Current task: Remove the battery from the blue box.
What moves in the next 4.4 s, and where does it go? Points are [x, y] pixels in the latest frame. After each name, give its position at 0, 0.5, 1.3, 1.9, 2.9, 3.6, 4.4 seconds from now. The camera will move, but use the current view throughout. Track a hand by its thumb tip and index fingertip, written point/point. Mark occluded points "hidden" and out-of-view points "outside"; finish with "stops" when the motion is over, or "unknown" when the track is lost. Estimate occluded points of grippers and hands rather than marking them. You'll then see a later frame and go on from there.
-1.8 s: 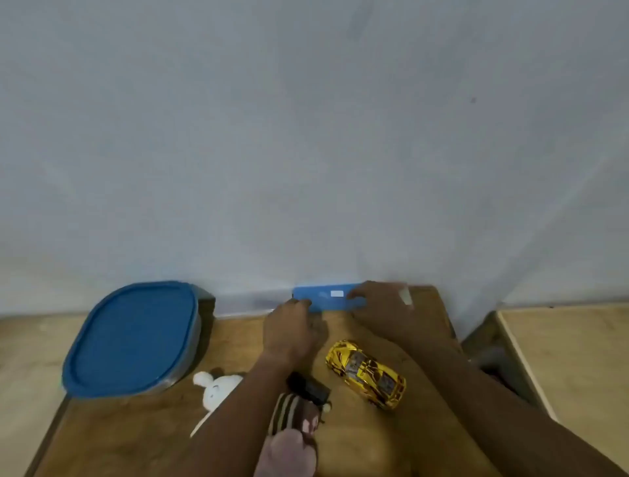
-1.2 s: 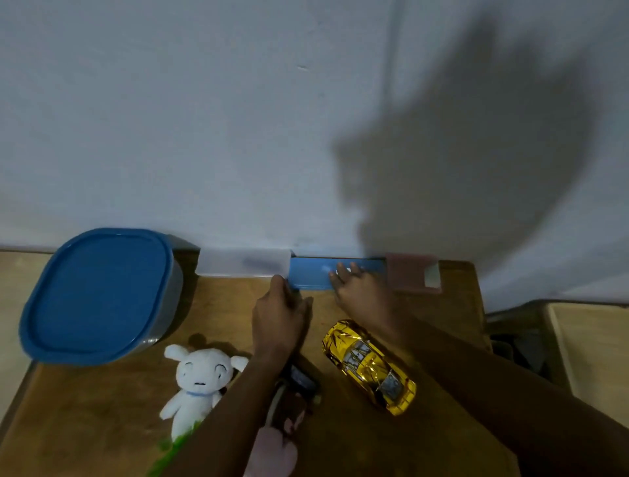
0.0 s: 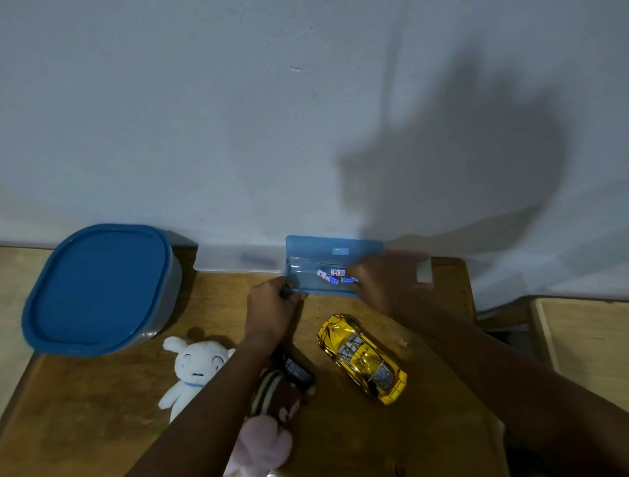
bunch of blue and white batteries: [337, 276] [338, 278] [323, 277] [328, 277] [350, 306] [357, 309] [357, 309]
left hand: [303, 293]/[293, 285] [305, 292]/[295, 287] [302, 292]/[295, 289] [302, 291]/[296, 290] [303, 292]/[295, 290] [302, 285]/[278, 259] [302, 280]/[294, 263]
right hand: [355, 277]/[354, 278] [356, 279]/[347, 267] [334, 279]/[329, 274] [324, 283]/[327, 279] [358, 311]/[360, 301] [364, 284]/[367, 268] [368, 281]/[365, 271]

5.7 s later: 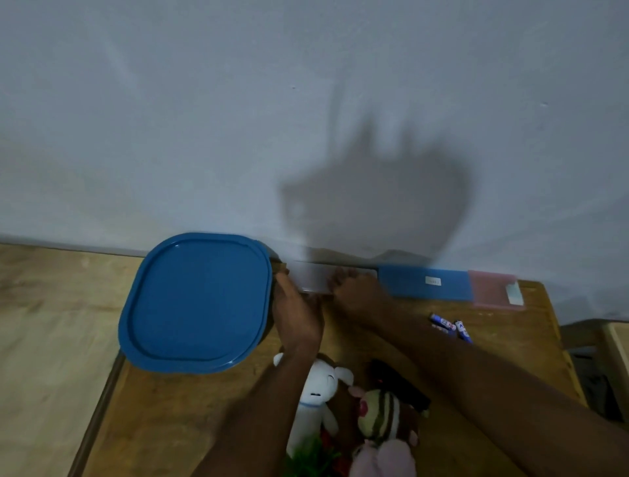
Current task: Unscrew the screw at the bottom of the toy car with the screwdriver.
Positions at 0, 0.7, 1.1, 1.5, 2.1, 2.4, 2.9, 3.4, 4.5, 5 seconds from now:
black-handled screwdriver: hidden [339, 283] [337, 282] [397, 300] [541, 396] [528, 435] outside outside outside outside
gold toy car: [434, 373] [434, 373] [434, 373] [434, 373] [436, 351] [415, 383] [423, 359] [452, 307] stops
left hand: [318, 296]/[294, 275] [317, 298]/[309, 286] [316, 296]/[307, 288] [352, 311]/[334, 294] [523, 402]/[485, 378] [516, 428]/[469, 412] [540, 450]/[525, 429] [587, 404]/[605, 386] [615, 381]/[563, 346] [627, 389]/[561, 345]
right hand: [333, 289]/[331, 273] [355, 260]/[359, 264] [344, 286]/[342, 278] [398, 309]/[391, 296] [533, 407]/[529, 404] [513, 441]/[518, 440] outside outside outside outside

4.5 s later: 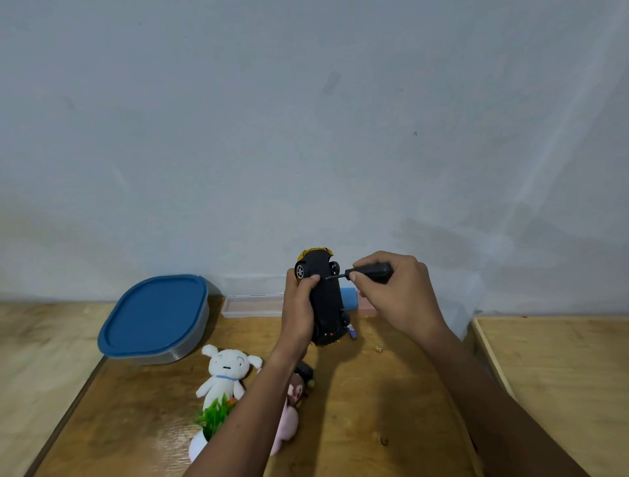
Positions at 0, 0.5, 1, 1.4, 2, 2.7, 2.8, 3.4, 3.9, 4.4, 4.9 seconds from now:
black-handled screwdriver: [361, 272] [356, 269] [351, 255] [350, 252] [350, 252] [352, 258] [353, 256] [354, 256] [353, 259] [353, 258] [347, 267]
left hand: [318, 277]/[318, 277] [318, 277]/[319, 277] [316, 277]/[333, 285] [319, 275]/[332, 283] [320, 275]/[331, 282] [325, 275]/[328, 280] [322, 275]/[326, 282] [320, 278]/[323, 284] [320, 276]/[323, 282] [320, 275]/[324, 281] [314, 288]/[321, 290]
right hand: [355, 274]/[353, 268] [354, 261]/[353, 247] [351, 244]/[346, 224] [349, 232]/[343, 223] [352, 237]/[342, 217] [343, 233]/[348, 224] [348, 230]/[346, 222] [353, 248]/[343, 213] [354, 249]/[343, 212] [346, 251]/[339, 216] [338, 243]/[336, 228]

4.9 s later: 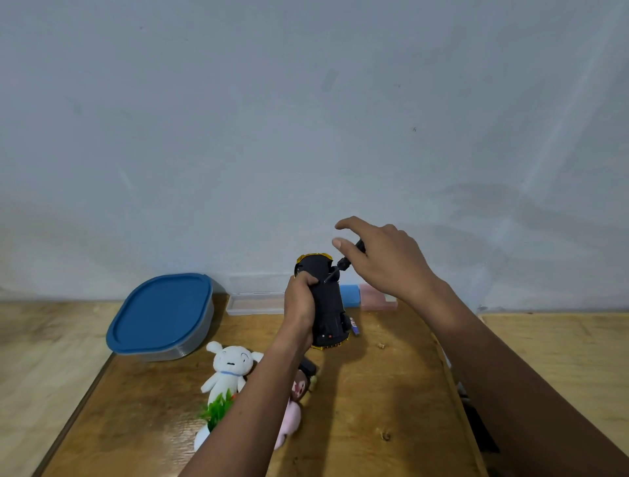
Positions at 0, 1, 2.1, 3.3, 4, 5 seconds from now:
black-handled screwdriver: [346, 262] [349, 255] [346, 248] [343, 256] stops
right hand: [337, 238]/[335, 223] [346, 234]/[346, 233] [344, 244]/[335, 215] [334, 232]/[340, 224] [341, 248]/[330, 217] [342, 251]/[328, 219]

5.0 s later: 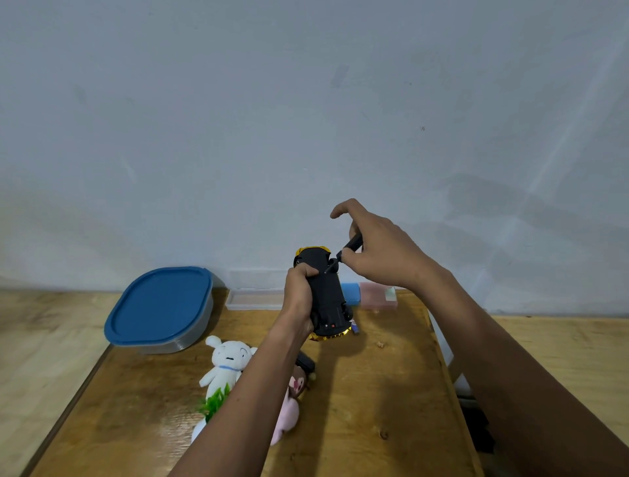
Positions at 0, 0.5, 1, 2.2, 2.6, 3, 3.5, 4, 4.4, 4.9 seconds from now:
left hand: [319, 275]/[332, 276] [319, 276]/[332, 278] [319, 275]/[331, 277] [315, 269]/[313, 263] stops
right hand: [346, 249]/[333, 217] [343, 252]/[334, 223] [342, 252]/[333, 222] [347, 233]/[341, 216] [343, 230]/[343, 220] [340, 227]/[346, 213] [336, 224]/[344, 216] [340, 226]/[339, 213] [337, 225]/[337, 211] [338, 226]/[332, 208]

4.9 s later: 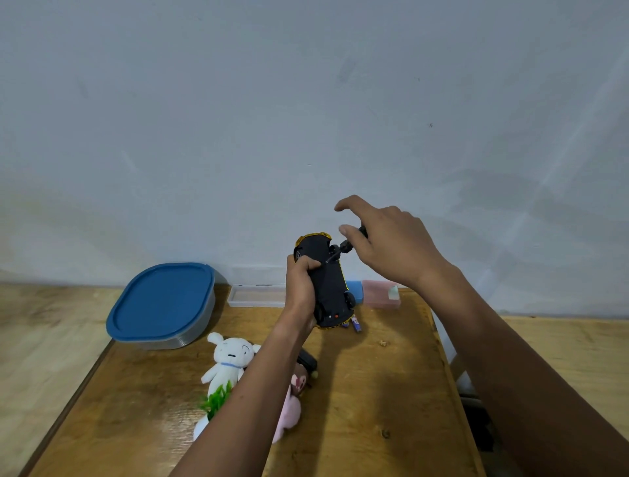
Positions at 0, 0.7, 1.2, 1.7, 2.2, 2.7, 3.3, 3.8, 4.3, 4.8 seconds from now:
black-handled screwdriver: [347, 245] [348, 245] [348, 243] [348, 243] [348, 245] [349, 249] [350, 246] [355, 241] [356, 258] [368, 254]
gold toy car: [325, 280] [326, 280] [326, 280] [327, 279] [327, 279] [325, 280] [325, 280] [330, 281] [339, 284] [350, 294]
left hand: [317, 266]/[317, 260] [320, 265]/[319, 260] [321, 264]/[321, 261] [322, 264]/[321, 259] [321, 264]/[321, 261] [319, 268]/[317, 261] [319, 268]/[319, 261] [325, 267]/[323, 263] [330, 267]/[332, 268] [345, 277]/[345, 275]
right hand: [343, 224]/[338, 205] [349, 244]/[328, 208] [346, 242]/[328, 208] [346, 242]/[327, 207] [349, 246]/[327, 206] [359, 248]/[332, 230] [348, 249]/[334, 226] [357, 231]/[352, 234] [361, 262]/[352, 257] [361, 273]/[356, 269]

